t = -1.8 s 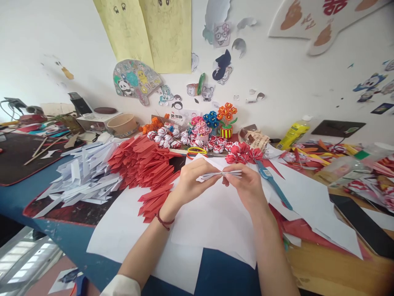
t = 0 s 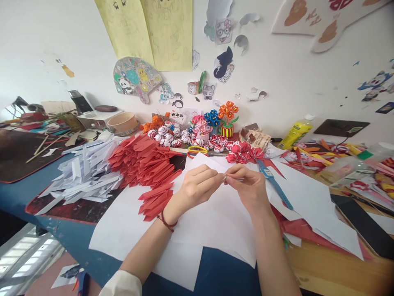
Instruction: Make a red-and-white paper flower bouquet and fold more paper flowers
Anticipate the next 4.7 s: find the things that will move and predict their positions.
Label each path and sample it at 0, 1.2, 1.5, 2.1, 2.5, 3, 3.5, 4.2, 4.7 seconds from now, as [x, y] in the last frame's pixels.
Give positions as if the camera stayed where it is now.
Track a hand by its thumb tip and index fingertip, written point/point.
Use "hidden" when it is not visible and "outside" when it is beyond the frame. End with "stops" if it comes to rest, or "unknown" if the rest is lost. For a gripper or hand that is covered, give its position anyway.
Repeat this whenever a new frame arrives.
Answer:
left hand: [221, 182]/[227, 179] [219, 186]/[226, 184] [220, 182]/[229, 180] [224, 181]/[227, 178] [224, 178]/[230, 163] [227, 180]/[226, 170] [225, 182]/[226, 173] [227, 182]/[227, 174] [228, 179]/[226, 159]
right hand: [226, 180]/[229, 180] [226, 182]/[232, 186] [232, 174]/[227, 175] [226, 177]/[224, 183] [228, 172]/[226, 177] [226, 173]/[224, 182] [225, 174]/[224, 180] [225, 174]/[224, 178] [227, 171]/[227, 178]

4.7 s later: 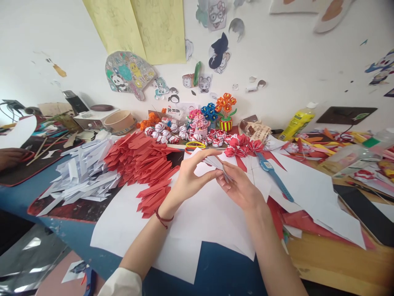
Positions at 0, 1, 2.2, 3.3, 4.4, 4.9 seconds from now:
left hand: [223, 173]/[220, 153] [223, 175]/[220, 157] [223, 173]/[222, 158] [216, 164]/[218, 151] [212, 163]/[212, 158] [211, 165]/[211, 162]
right hand: [222, 166]/[223, 172] [221, 166]/[224, 174] [221, 165]/[223, 174] [221, 166]/[222, 162] [217, 168]/[218, 165] [217, 172]/[217, 169]

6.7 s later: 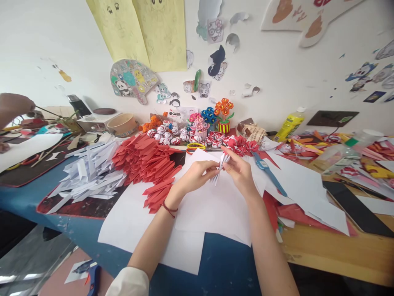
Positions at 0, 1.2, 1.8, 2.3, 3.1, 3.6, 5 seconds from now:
red-and-white folded paper flower bundle: [220, 166] [221, 163] [220, 165] [221, 165] [219, 167] [213, 167] [212, 168]
left hand: [219, 172]/[223, 170] [217, 172]/[215, 175] [215, 168]/[222, 154] [215, 171]/[221, 166] [217, 168]/[215, 168] [209, 166]/[212, 167] [210, 166]/[210, 169]
right hand: [223, 163]/[224, 145] [220, 164]/[220, 149] [221, 162]/[224, 145] [222, 161]/[220, 150] [217, 170]/[220, 147] [218, 172]/[217, 160] [215, 170]/[212, 168]

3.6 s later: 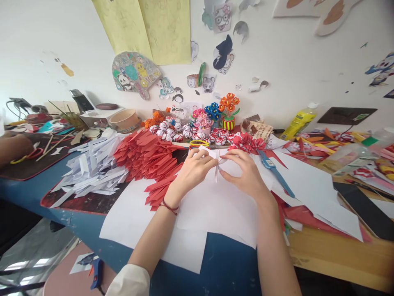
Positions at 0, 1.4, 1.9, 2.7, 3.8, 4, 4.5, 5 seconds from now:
right hand: [223, 171]/[222, 158] [220, 168]/[217, 166] [217, 171]/[215, 170] [217, 168]/[216, 166] [224, 166]/[221, 165] [222, 166]/[221, 167] [223, 164]/[222, 165] [220, 165]/[219, 164]

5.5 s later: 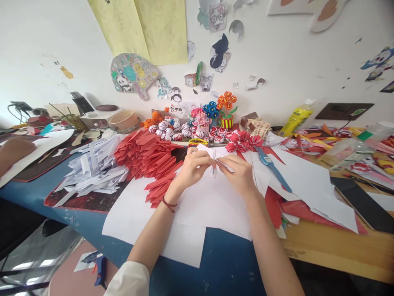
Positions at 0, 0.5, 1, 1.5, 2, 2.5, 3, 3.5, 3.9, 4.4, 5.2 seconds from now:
left hand: [212, 161]/[214, 168] [207, 159]/[213, 165] [207, 157]/[212, 163] [206, 157]/[211, 162] [208, 162]/[213, 164] [206, 163]/[214, 164] [208, 161]/[216, 161] [209, 162]/[217, 166] [206, 160]/[215, 167] [206, 158]/[214, 162] [212, 155]/[215, 152]
right hand: [220, 163]/[214, 163] [216, 167]/[213, 161] [211, 173]/[210, 159] [216, 165]/[211, 155] [213, 168]/[211, 154] [217, 164]/[213, 157] [218, 160]/[213, 162] [219, 160]/[213, 161] [220, 161]/[215, 158] [222, 162]/[211, 152] [223, 155]/[218, 156]

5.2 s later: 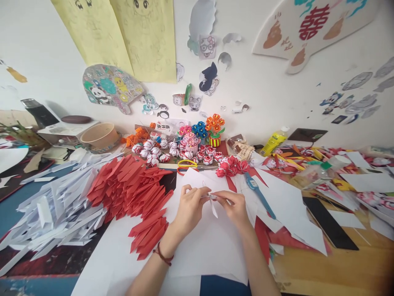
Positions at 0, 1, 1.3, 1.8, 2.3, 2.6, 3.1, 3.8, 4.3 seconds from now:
red-and-white folded paper flower bundle: [211, 198] [212, 201] [213, 203] [213, 204] [220, 195] [220, 195] [221, 201] [222, 207] [223, 209]
left hand: [207, 196]/[210, 193] [211, 203]/[209, 202] [210, 203]/[207, 206] [209, 203]/[206, 208] [217, 195]/[214, 197] [218, 197]/[216, 196] [214, 200]/[214, 204] [217, 205]/[217, 211] [219, 208]/[218, 214]
right hand: [217, 196]/[213, 195] [215, 198]/[213, 203] [215, 198]/[212, 203] [216, 198]/[211, 203] [224, 193]/[218, 194] [226, 193]/[219, 194] [225, 198]/[219, 201] [219, 206]/[217, 208] [223, 208]/[221, 212]

